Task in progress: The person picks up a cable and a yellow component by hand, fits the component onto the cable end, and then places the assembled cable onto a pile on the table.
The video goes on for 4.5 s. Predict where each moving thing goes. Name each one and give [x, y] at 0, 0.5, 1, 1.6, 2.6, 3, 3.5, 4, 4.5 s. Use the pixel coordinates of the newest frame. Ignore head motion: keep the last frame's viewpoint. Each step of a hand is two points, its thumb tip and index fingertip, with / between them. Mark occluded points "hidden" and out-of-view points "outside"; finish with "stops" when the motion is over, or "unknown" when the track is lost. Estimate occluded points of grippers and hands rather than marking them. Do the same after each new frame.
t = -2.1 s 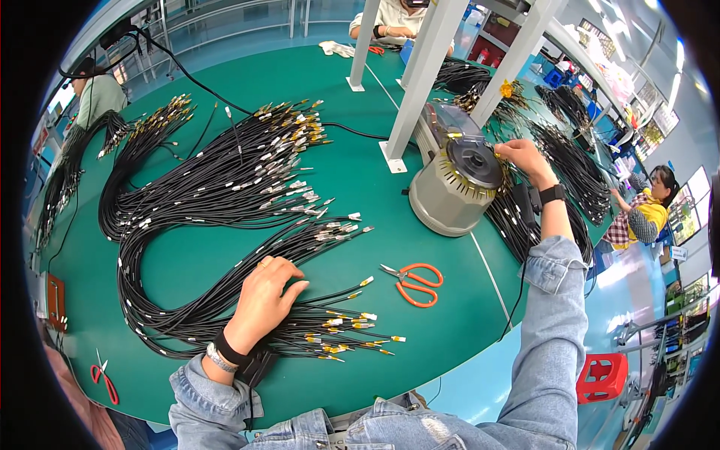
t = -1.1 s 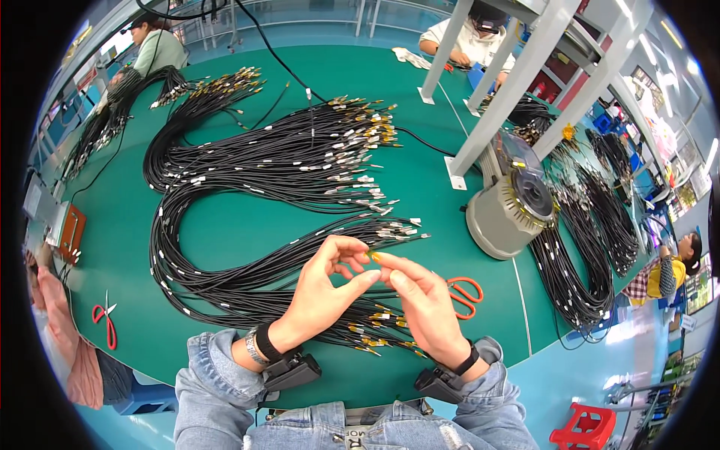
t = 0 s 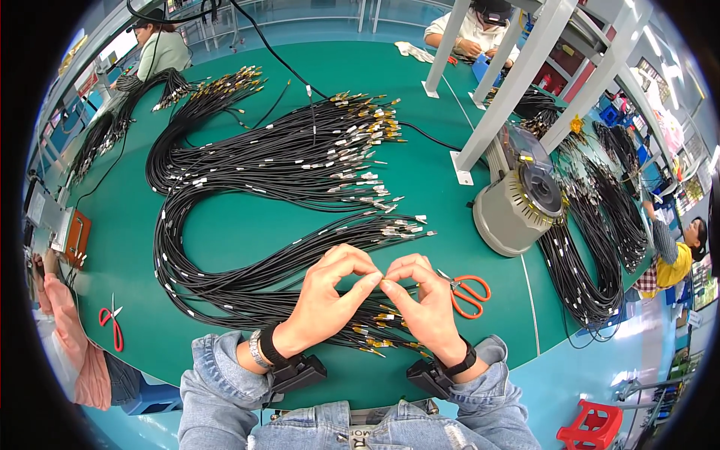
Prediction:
small yellow tape piece: [382, 277] [443, 243] [458, 248] hidden [421, 269] [421, 269] [421, 270] [419, 269] [417, 266]
black cable with metal connector: hidden hidden hidden [401, 262] [410, 273] [408, 278] [410, 275] [410, 274] [405, 271]
left hand: [376, 279]/[373, 275] [344, 243]/[345, 228] [347, 239]/[343, 233] [406, 267]/[403, 262] [403, 276]/[405, 273] [398, 279]/[416, 269] [398, 276]/[418, 258] [404, 278]/[413, 265] [406, 276]/[403, 271]
right hand: [383, 287]/[387, 280] [442, 253]/[441, 256] [464, 253]/[460, 257] [434, 274]/[432, 279] [421, 277]/[422, 278] [422, 277]/[423, 280] [421, 282]/[421, 278] [420, 280]/[417, 278] [420, 275]/[416, 271]

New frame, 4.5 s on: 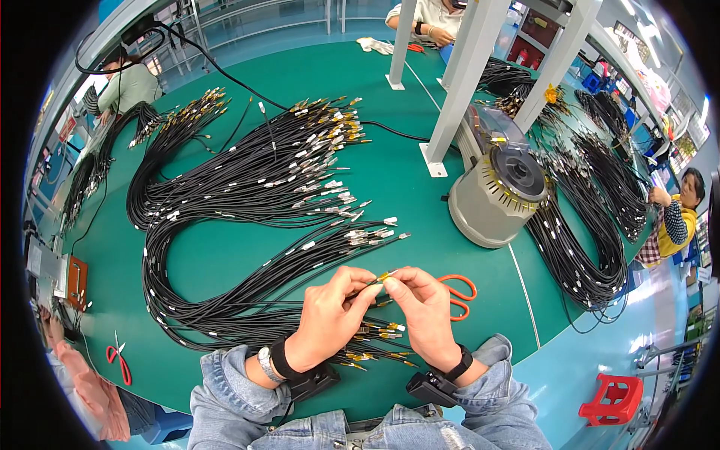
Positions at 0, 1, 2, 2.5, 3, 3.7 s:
small yellow tape piece: [382, 277] [381, 280] [377, 287] [395, 293] stops
black cable with metal connector: [372, 282] [374, 284] [370, 291] [381, 297] stops
small yellow tape piece: hidden hidden hidden hidden [544, 172] [427, 240]
left hand: [373, 288]/[369, 283] [368, 281]/[370, 292] [367, 281]/[370, 302] [378, 304]/[375, 297] [343, 266]/[337, 262] [336, 273]/[334, 263]
right hand: [388, 285]/[385, 281] [385, 290]/[387, 286] [386, 287]/[382, 288] [549, 182]/[543, 180] [546, 168]/[545, 172] [439, 243]/[429, 239]

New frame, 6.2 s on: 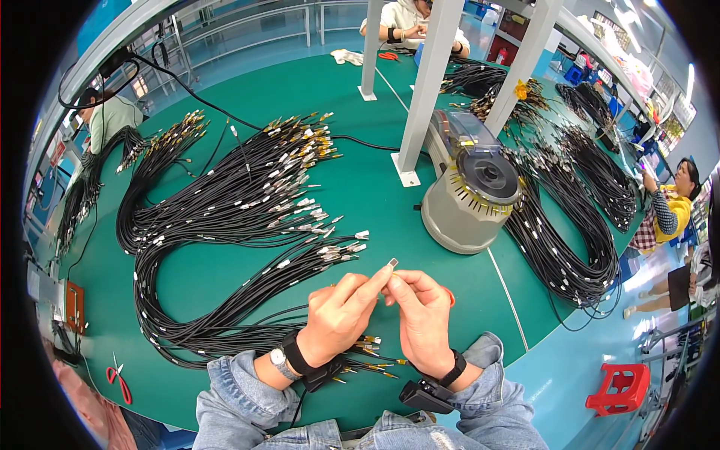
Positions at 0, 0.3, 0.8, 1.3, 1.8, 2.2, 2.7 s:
small yellow tape piece: hidden [386, 271] [383, 275] [378, 281] stops
black cable with metal connector: [385, 271] [380, 278] [376, 280] [364, 288] stops
left hand: [371, 288]/[388, 267] [370, 282]/[378, 262] [371, 285]/[378, 269] [373, 292]/[371, 279] [365, 290]/[360, 293] [364, 290]/[363, 297] [363, 290]/[365, 299]
right hand: [395, 282]/[389, 276] [393, 284]/[388, 277] [390, 285]/[383, 281] [381, 287]/[372, 274] [384, 293]/[380, 283] [382, 291]/[380, 291] [381, 291]/[377, 291]

